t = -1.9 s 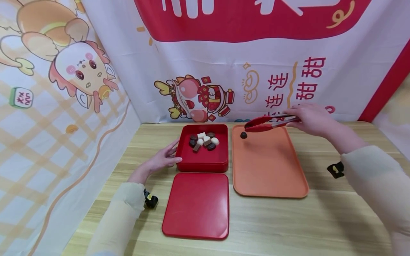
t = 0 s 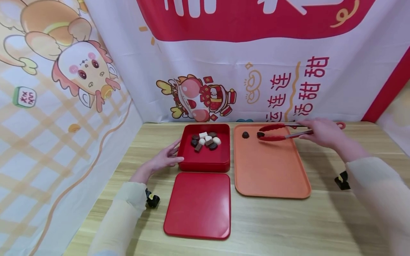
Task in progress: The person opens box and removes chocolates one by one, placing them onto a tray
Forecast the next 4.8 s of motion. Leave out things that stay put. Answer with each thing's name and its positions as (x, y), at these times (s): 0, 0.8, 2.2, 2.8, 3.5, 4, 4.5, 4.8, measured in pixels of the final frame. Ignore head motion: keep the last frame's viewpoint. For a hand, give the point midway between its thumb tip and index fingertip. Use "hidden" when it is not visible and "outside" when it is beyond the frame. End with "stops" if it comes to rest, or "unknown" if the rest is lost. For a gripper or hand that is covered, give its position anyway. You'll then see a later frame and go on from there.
right hand: (294, 131) (293, 129) (293, 137) (294, 140) (295, 136) (295, 136) (300, 137) (301, 133)

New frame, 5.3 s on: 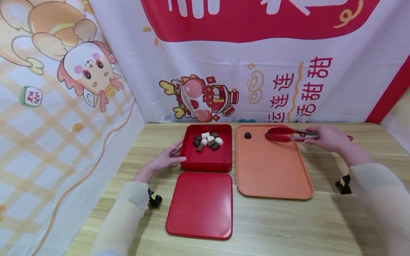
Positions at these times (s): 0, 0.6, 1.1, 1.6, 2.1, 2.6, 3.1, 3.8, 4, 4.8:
red and metal tongs: (300, 135) (294, 134) (281, 125) (250, 130) (230, 135) (224, 139) (225, 140) (223, 144) (224, 143) (243, 132)
rectangular brown chocolate: (201, 147) (201, 147) (201, 147) (201, 147) (201, 147) (201, 147) (201, 147) (197, 156) (197, 155) (212, 136)
right hand: (299, 136) (294, 135) (280, 126) (252, 128) (233, 134) (226, 138) (225, 141) (224, 143) (224, 143) (249, 131)

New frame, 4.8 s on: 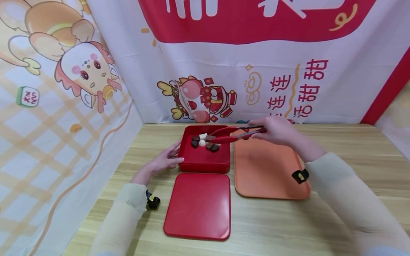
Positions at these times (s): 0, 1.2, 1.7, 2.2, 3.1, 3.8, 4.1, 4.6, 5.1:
red and metal tongs: (241, 133) (310, 134) (315, 135) (312, 135) (312, 133) (297, 127) (283, 128) (262, 132) (238, 135)
rectangular brown chocolate: (210, 137) (272, 132) (278, 133) (277, 134) stops
right hand: (246, 132) (314, 136) (318, 136) (313, 137) (312, 135) (296, 129) (284, 130) (263, 132) (241, 135)

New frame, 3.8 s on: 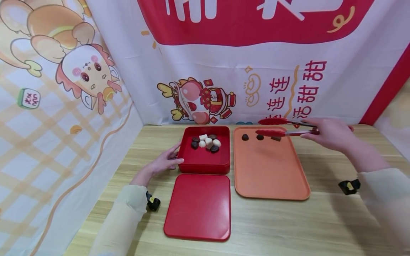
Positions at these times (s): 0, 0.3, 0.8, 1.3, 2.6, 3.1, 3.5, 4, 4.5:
red and metal tongs: (296, 128) (282, 129) (262, 132) (237, 136) (217, 141) (215, 140) (215, 143) (216, 142) (232, 133)
round dark chocolate: (194, 145) (194, 145) (194, 145) (194, 145) (194, 145) (194, 145) (191, 151) (191, 150) (202, 136)
right hand: (295, 130) (284, 131) (262, 133) (240, 136) (217, 141) (215, 140) (215, 144) (218, 143) (234, 132)

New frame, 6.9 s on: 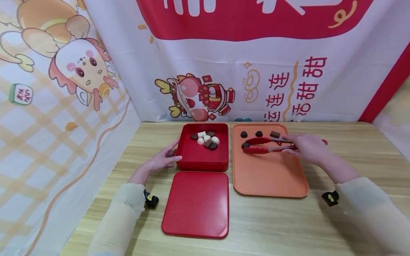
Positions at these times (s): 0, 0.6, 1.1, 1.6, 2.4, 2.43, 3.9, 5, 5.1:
red and metal tongs: (277, 145) (278, 141) (254, 131) (231, 130) (218, 134) (218, 134) (210, 137) (217, 135) (219, 134)
oval dark brown chocolate: (194, 137) (194, 137) (194, 137) (194, 137) (194, 137) (194, 137) (190, 145) (191, 143) (193, 141)
right hand: (279, 146) (279, 143) (257, 132) (234, 131) (218, 136) (217, 136) (213, 139) (218, 135) (221, 134)

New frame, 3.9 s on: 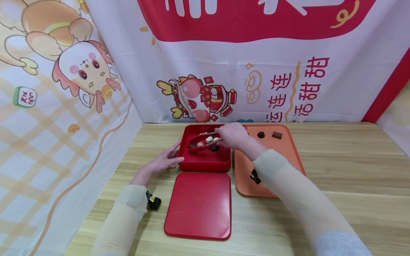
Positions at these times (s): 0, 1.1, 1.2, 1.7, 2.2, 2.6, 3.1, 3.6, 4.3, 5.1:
red and metal tongs: (212, 138) (218, 136) (221, 135) (239, 129) (270, 130) (291, 135) (300, 142) (299, 147) (300, 148) (275, 133)
oval dark brown chocolate: (192, 146) (193, 144) (194, 142) (210, 133) (235, 132) (253, 136) (264, 141) (264, 148) stops
right hand: (214, 140) (220, 136) (222, 135) (246, 128) (276, 132) (292, 138) (303, 147) (302, 151) (302, 152) (277, 135)

